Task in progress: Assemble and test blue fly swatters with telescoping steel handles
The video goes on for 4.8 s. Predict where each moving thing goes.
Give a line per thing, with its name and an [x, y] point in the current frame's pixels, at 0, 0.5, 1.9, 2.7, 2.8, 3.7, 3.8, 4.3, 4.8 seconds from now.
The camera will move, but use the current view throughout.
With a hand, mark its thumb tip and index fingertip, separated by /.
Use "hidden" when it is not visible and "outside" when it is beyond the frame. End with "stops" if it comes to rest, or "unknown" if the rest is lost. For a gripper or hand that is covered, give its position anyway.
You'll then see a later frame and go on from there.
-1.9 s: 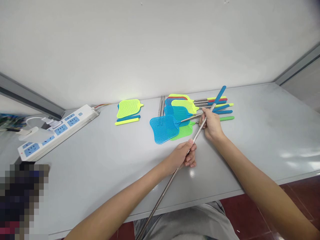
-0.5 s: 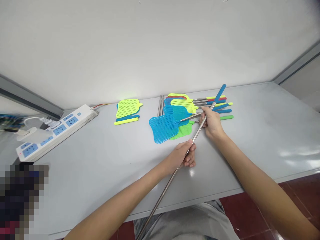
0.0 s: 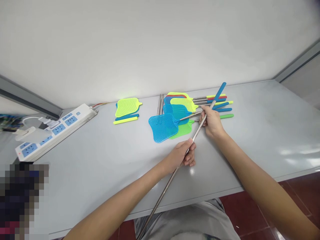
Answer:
left hand: [193, 139]/[192, 150] [193, 138]/[192, 150] [195, 140]/[194, 154] stops
right hand: [202, 106]/[205, 117] [201, 106]/[205, 117] [213, 104]/[217, 110] [219, 101]/[223, 109] [219, 100]/[223, 110] [211, 102]/[215, 114] [211, 102]/[215, 114] [213, 104]/[217, 113] [215, 103]/[219, 112]

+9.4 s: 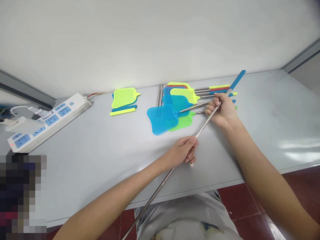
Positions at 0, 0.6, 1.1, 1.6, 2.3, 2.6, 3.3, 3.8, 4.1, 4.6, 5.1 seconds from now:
blue fly swatter with extended steel handle: [188, 149] [188, 148] [189, 149] [191, 151] [193, 150] [197, 131] [205, 106] [202, 118] [200, 120] [203, 124] [204, 127]
left hand: [197, 136]/[196, 148] [197, 138]/[196, 149] [199, 136]/[197, 149] [200, 138]/[198, 152] [187, 157]/[186, 171] [152, 149]/[149, 161] [154, 130]/[152, 135] [153, 135]/[152, 138] [154, 136]/[153, 140] [157, 138]/[158, 140] [158, 143]/[158, 147]
right hand: [214, 94]/[223, 104] [216, 92]/[223, 104] [219, 93]/[225, 104] [230, 92]/[237, 102] [254, 93]/[262, 101] [265, 93]/[266, 101] [194, 100]/[189, 111] [174, 115]/[171, 126] [169, 120]/[165, 131] [164, 126]/[161, 138] [162, 131]/[173, 147]

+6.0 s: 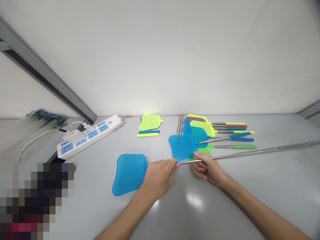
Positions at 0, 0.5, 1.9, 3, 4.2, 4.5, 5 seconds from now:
blue fly swatter with extended steel handle: [222, 157] [229, 166] [226, 158] [226, 160] [217, 155] [219, 156] [227, 168]
left hand: [177, 165]/[173, 171] [184, 172]/[182, 174] [176, 161]/[167, 171] [178, 162]/[169, 173] [177, 167]/[173, 176] [178, 169]/[173, 175] [184, 173]/[179, 179]
right hand: [194, 152]/[206, 166] [186, 161]/[194, 177] [193, 150]/[202, 166] [193, 152]/[200, 168] [195, 150]/[202, 167] [194, 151]/[203, 169] [188, 161]/[196, 182]

